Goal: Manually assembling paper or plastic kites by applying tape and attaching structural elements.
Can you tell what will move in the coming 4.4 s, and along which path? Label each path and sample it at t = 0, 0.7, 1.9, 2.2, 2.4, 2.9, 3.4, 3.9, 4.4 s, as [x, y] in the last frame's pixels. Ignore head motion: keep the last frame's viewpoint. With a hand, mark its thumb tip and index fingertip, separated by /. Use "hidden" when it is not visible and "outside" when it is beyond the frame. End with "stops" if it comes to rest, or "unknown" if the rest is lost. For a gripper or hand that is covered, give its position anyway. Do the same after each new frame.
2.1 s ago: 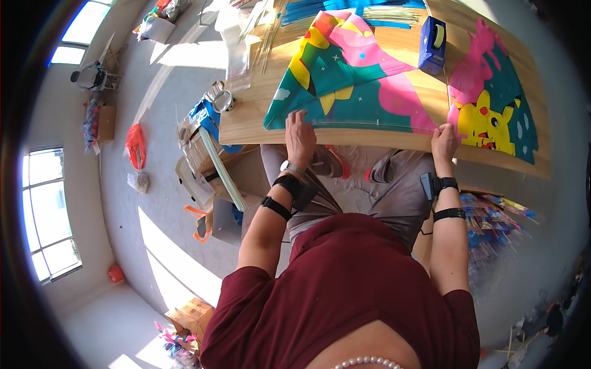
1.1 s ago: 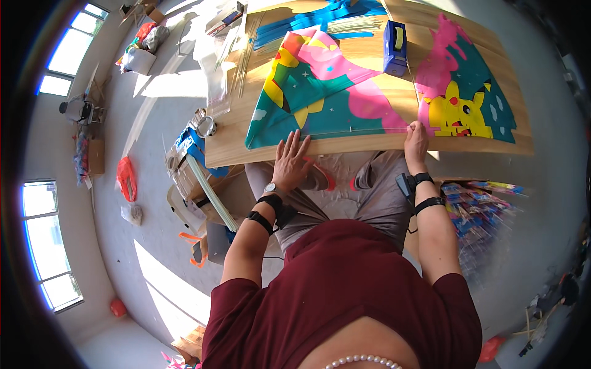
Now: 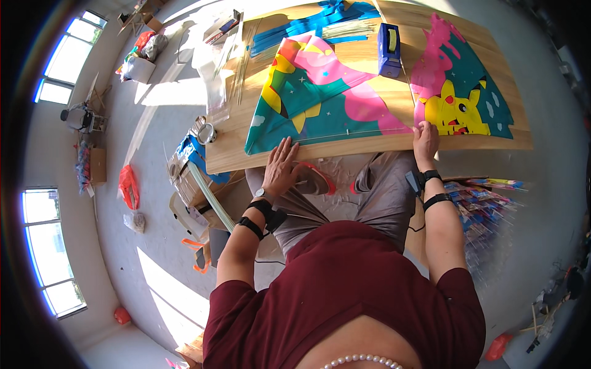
left hand: [302, 166]/[298, 143] [340, 157]/[344, 138] [336, 157]/[339, 138] [341, 158]/[345, 138] [305, 163]/[308, 143] [297, 168]/[298, 148] [298, 163]/[296, 145] [303, 147]/[298, 134] [308, 143]/[301, 129]
right hand: [416, 127]/[420, 126] [360, 146]/[352, 137] [361, 146]/[356, 133] [359, 149]/[352, 134] [380, 148]/[375, 132] [396, 145]/[391, 130] [396, 146]/[391, 131] [402, 128]/[401, 118] [401, 62]/[402, 64]

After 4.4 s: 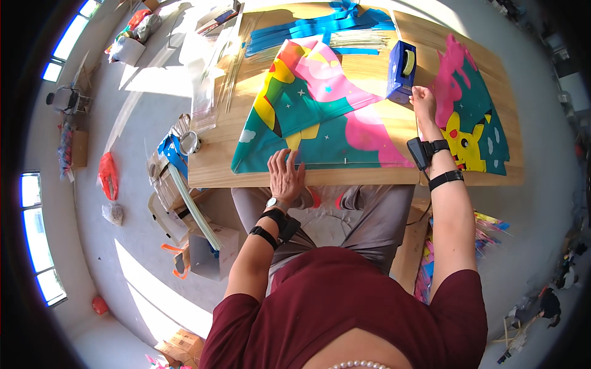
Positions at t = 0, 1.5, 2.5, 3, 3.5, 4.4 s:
piece of clear tape: hidden [412, 94] [358, 159] stops
left hand: [302, 165]/[295, 150] [301, 166]/[297, 149] [307, 170]/[308, 154] [339, 185]/[344, 169] [339, 185]/[344, 169] [347, 185]/[352, 166]
right hand: [412, 86]/[412, 88] [408, 90]/[407, 95] [362, 156]/[358, 159] stops

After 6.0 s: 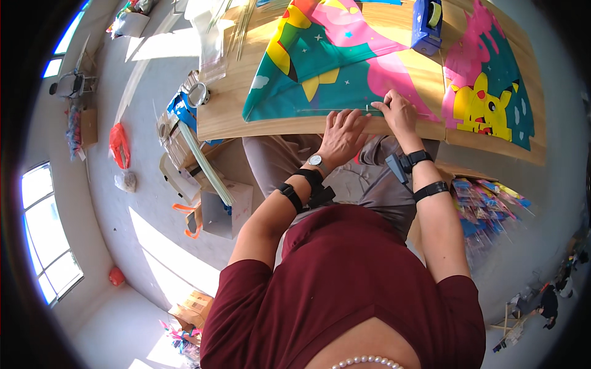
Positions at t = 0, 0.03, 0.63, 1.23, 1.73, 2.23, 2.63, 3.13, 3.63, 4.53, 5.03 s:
piece of clear tape: hidden hidden hidden hidden hidden [437, 44] [433, 51] [425, 60] [391, 91] [365, 109] [363, 108]
left hand: [365, 137]/[370, 116] [365, 137]/[370, 116] [323, 114]/[318, 98] [323, 114]/[319, 98] [322, 115]/[320, 100] [320, 114]/[319, 100] [320, 114]/[318, 100] [320, 113]/[318, 100] [320, 110]/[320, 95] [342, 136]/[347, 116] [346, 136]/[353, 116]
right hand: [373, 103]/[388, 103] [373, 102]/[388, 103] [445, 55]/[444, 56] [437, 36]/[438, 40] [437, 40]/[439, 43] [436, 45]/[436, 43] [431, 47]/[430, 51] [425, 56]/[424, 58] [399, 86]/[392, 88] [372, 108]/[363, 112] [370, 109]/[363, 112]

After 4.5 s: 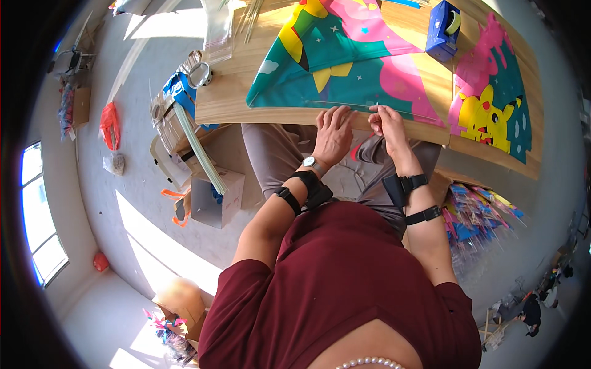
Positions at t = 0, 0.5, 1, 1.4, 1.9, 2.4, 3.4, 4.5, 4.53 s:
teal and pink Pikachu kite sheet: [346, 59] [347, 59] [347, 58] [348, 59] [348, 58] [347, 60] [348, 68] [357, 68] [359, 69]
thin bamboo stick: [371, 107] [370, 107] [370, 106] [371, 106] [370, 106] [368, 105] [370, 131] hidden hidden
left hand: [348, 132]/[356, 112] [352, 132]/[362, 112] [356, 132]/[368, 112] [357, 131]/[367, 112] [357, 130]/[367, 111] [361, 129]/[372, 112] [293, 65]/[300, 55] [262, 4]/[257, 1] [267, 8]/[260, 5]
right hand: [380, 106]/[371, 109] [379, 107]/[370, 110] [376, 107]/[370, 110] [374, 111]/[373, 107] [371, 102]/[381, 99] [365, 100]/[381, 99] [392, 137]/[393, 128] [496, 60]/[499, 64] [492, 59]/[495, 63]

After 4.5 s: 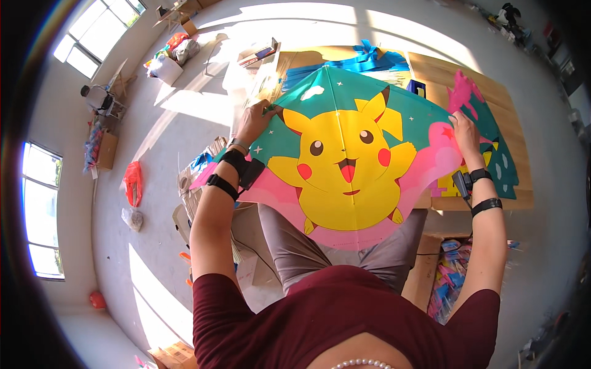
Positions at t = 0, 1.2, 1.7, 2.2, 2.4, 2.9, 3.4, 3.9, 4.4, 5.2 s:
teal and pink Pikachu kite sheet: [344, 157] [338, 143] [322, 151] [324, 150] [330, 149] [336, 148] [333, 147] [340, 144] [354, 149] [357, 146]
blue ribbon tail: [372, 90] [372, 90] [372, 90] [372, 90] [372, 90] [372, 90] [372, 90] [372, 90] [383, 93] [348, 79]
left hand: [276, 110]/[271, 107] [364, 199]/[364, 180] [319, 187]/[315, 170] [340, 204]/[345, 187] [358, 203]/[361, 185] [286, 177]/[272, 162] [230, 167]/[222, 160] [317, 107]/[312, 113] [378, 97]/[377, 89] [368, 87]/[368, 86]
right hand: [452, 117]/[456, 119] [407, 105]/[407, 103] [349, 162]/[354, 163] [380, 165]/[388, 161] [393, 160]/[398, 158] [370, 182]/[368, 168] [369, 183]/[367, 169] [366, 185]/[364, 172] [363, 189]/[362, 173] [361, 186]/[361, 171]

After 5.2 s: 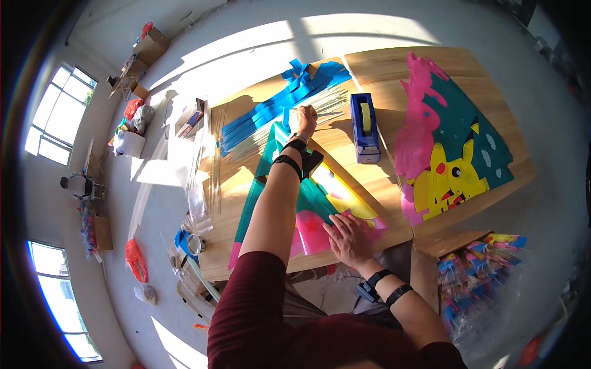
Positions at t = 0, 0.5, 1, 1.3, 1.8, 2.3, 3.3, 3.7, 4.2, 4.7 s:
teal and pink Pikachu kite sheet: [314, 198] [293, 207] stops
blue ribbon tail: [287, 117] [151, 67] outside outside [322, 304] [330, 292] [335, 285] [340, 281] [349, 264] [348, 251]
blue ribbon tail: hidden hidden hidden hidden hidden hidden hidden [336, 266] [318, 254] [338, 260]
left hand: [314, 115]/[314, 114] [128, 58]/[130, 57] [242, 357]/[244, 349] [264, 343]/[276, 344] [324, 289]/[335, 288] [333, 289]/[323, 280] [337, 286]/[345, 277] [342, 280]/[349, 279] [327, 261]/[333, 257] [345, 254]/[344, 257]
right hand: [332, 239]/[327, 224] [334, 236]/[329, 223] [334, 217]/[332, 199] [303, 275]/[289, 258] [332, 276]/[328, 273] [345, 266]/[344, 266] [340, 273]/[342, 270] [343, 269]/[350, 273] [351, 255]/[357, 261] [355, 247]/[358, 243]

